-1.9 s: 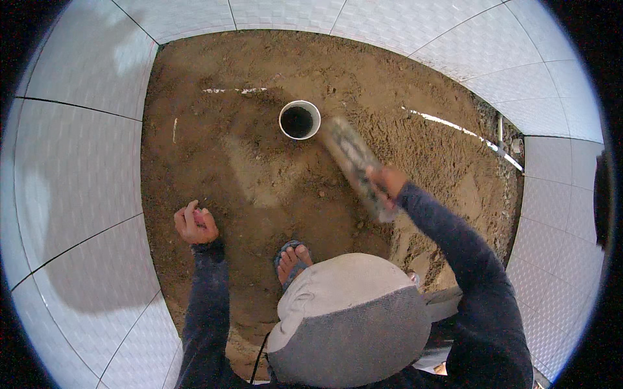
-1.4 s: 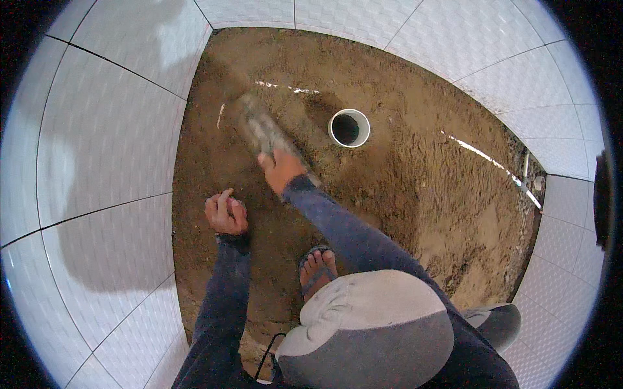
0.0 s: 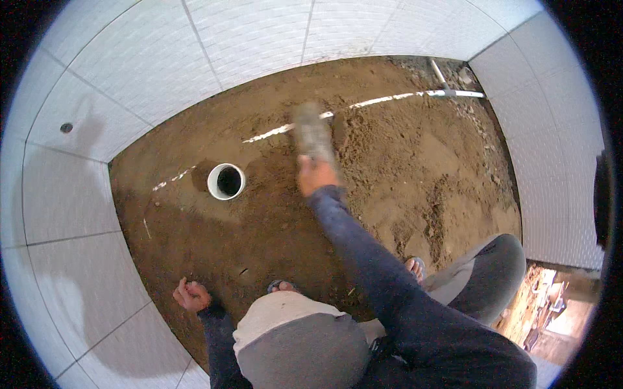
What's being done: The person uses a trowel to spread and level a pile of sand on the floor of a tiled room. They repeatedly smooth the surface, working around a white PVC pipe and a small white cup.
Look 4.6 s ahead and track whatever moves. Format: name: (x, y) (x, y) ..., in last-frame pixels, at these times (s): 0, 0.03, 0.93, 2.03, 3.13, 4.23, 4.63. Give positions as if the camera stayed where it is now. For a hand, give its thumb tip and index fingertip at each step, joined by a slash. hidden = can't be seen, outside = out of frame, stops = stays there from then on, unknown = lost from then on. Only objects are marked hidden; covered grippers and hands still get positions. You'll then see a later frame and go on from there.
rectangular metal trowel: (315, 144) (295, 143) (370, 121) (377, 109) (463, 205) (476, 188) (490, 263)
left hand: (189, 286)/(181, 282) (188, 287)/(181, 283) (190, 284)/(182, 281) (190, 286)/(184, 280) (272, 204)/(267, 191) (471, 87)/(471, 77) (425, 66)/(421, 59)
right hand: (298, 158)/(307, 165) (285, 158)/(296, 163) (375, 111)/(368, 121) (378, 105)/(384, 112) (437, 209)/(437, 211) (460, 177)/(457, 181) (462, 261)/(456, 268)

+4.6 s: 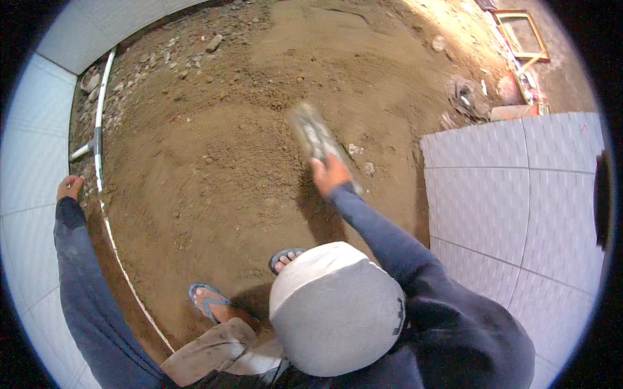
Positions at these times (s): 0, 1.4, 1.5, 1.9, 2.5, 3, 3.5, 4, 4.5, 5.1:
rectangular metal trowel: (325, 149) (423, 159) (432, 156) (358, 135) (337, 220) stops
small pink and green object: hidden hidden hidden (120, 135) (127, 134) (127, 127) (120, 134) (106, 152) (109, 139) (107, 145)
left hand: (80, 178)/(77, 180) (107, 151)/(102, 154) (116, 153)/(111, 156) (121, 124)/(122, 126) (124, 124)/(126, 130) (129, 125)/(129, 119) (124, 133)/(123, 122) (105, 152)/(103, 145) (112, 134)/(107, 134) (109, 141)/(105, 137)
right hand: (315, 161)/(325, 161) (415, 169)/(421, 171) (418, 163)/(425, 166) (355, 156)/(365, 154) (359, 85)/(372, 86) (266, 186)/(259, 174) (287, 142)/(289, 134) (261, 186)/(260, 179) (277, 165)/(276, 152) (269, 168)/(265, 158)

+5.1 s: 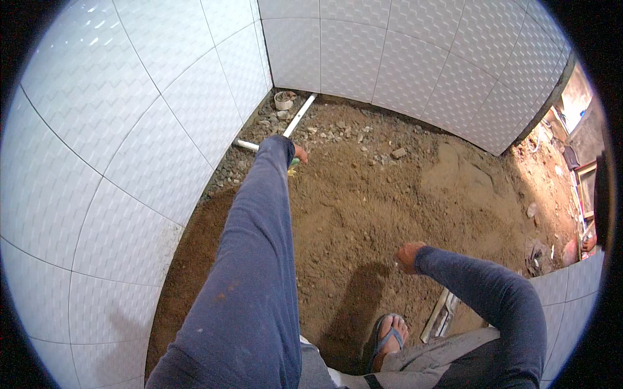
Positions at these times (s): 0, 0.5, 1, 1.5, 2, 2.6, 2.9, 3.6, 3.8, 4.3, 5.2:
small pink and green object: (294, 162) (297, 162) (292, 166) (275, 162) (295, 169) hidden hidden (301, 162) (279, 153) (297, 154) (298, 161)
left hand: (303, 162)/(292, 155) (308, 161)/(293, 154) (310, 166)/(300, 163) (290, 160)/(283, 157) (302, 174)/(298, 162) (288, 167)/(290, 160) (287, 168)/(296, 163) (295, 167)/(305, 165) (276, 158)/(287, 153) (299, 157)/(307, 152) (308, 161)/(314, 157)
right hand: (404, 266)/(403, 258) (408, 268)/(408, 261) (400, 267)/(400, 261) (399, 266)/(398, 256) (392, 262)/(393, 255) (390, 262)/(389, 254) (392, 264)/(392, 257) (396, 266)/(395, 256) (381, 261)/(380, 250) (390, 266)/(391, 254) (396, 265)/(394, 255)

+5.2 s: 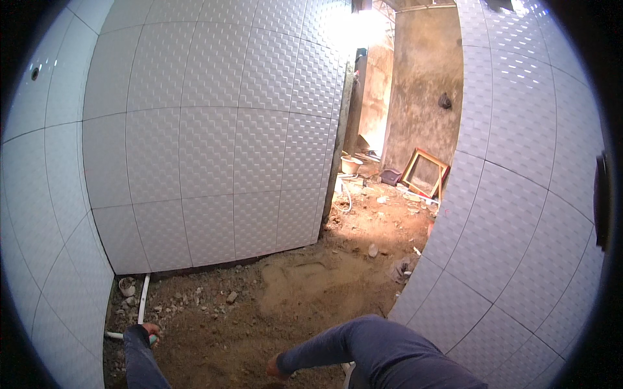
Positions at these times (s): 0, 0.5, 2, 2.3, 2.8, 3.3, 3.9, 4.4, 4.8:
small pink and green object: (153, 338) (152, 337) (149, 345) (147, 346) (143, 345) (120, 351) (164, 343) stops
left hand: (161, 336)/(163, 331) (158, 337)/(159, 337) (158, 343)/(159, 345) (154, 346)/(154, 346) (148, 345)/(148, 343) (129, 353)/(129, 349) (168, 343)/(165, 344) (163, 350)/(164, 350) (172, 347)/(172, 346)
right hand: (283, 374)/(276, 369) (282, 376)/(276, 371) (283, 377)/(280, 372) (286, 373)/(280, 369) (279, 377)/(276, 372) (261, 381)/(255, 376) (289, 370)/(287, 365) outside unknown

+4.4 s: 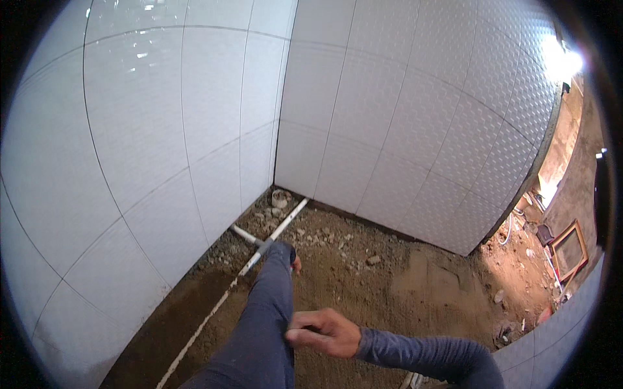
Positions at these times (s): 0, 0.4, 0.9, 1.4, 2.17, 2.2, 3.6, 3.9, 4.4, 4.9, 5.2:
small pink and green object: (299, 267) (296, 267) (293, 267) (287, 263) (293, 263) (295, 263) hidden hidden (235, 277) (244, 269) (267, 267)
left hand: (296, 272)/(296, 272) (308, 274)/(307, 273) (293, 270)/(296, 269) (295, 263)/(296, 264) (302, 267)/(294, 262) (303, 268)/(295, 262) (366, 283)/(362, 278) (338, 278)/(333, 275) (256, 268)/(250, 265) (260, 269)/(253, 267) (276, 269)/(269, 268)
right hand: (292, 337)/(292, 336) (237, 382)/(227, 348) (264, 375)/(240, 355) (239, 357)/(233, 346) (268, 372)/(254, 352) (269, 371)/(254, 352) (241, 368)/(235, 336) (335, 316)/(333, 294) (333, 285)/(350, 268) (334, 298)/(349, 284) (338, 309)/(354, 293)

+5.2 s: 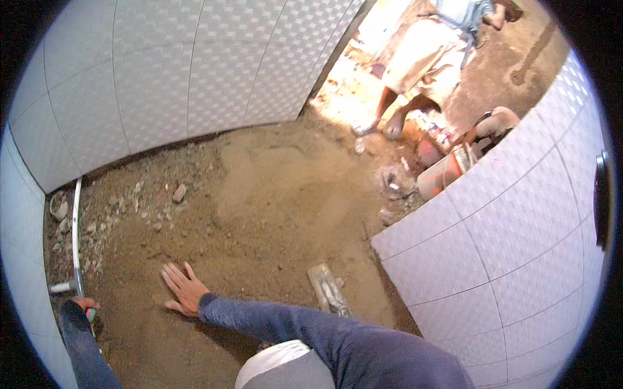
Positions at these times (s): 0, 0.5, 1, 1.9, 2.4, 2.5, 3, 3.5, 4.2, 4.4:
rectangular metal trowel: (331, 294) (331, 294) (331, 294) (322, 287) (319, 285) (315, 284) (305, 294) (197, 217) (200, 173) (192, 195)
small pink and green object: (91, 314) (82, 332) (82, 320) (77, 337) (76, 341) (77, 338) (120, 287) (116, 325) (118, 376) outside
left hand: (96, 308)/(93, 311) (87, 325)/(84, 325) (84, 315)/(80, 314) (81, 335)/(77, 333) (78, 338)/(73, 335) (78, 333)/(73, 331) (127, 291)/(120, 287) (104, 304)/(102, 299) (131, 387)/(116, 374) outside
right hand: (169, 305)/(166, 272) (176, 304)/(172, 274) (256, 294)/(260, 271) (302, 330)/(303, 314) (312, 332)/(313, 320) (313, 333)/(314, 322) (312, 316)/(313, 308) (198, 235)/(207, 219) (200, 177)/(212, 173) (192, 200)/(204, 195)

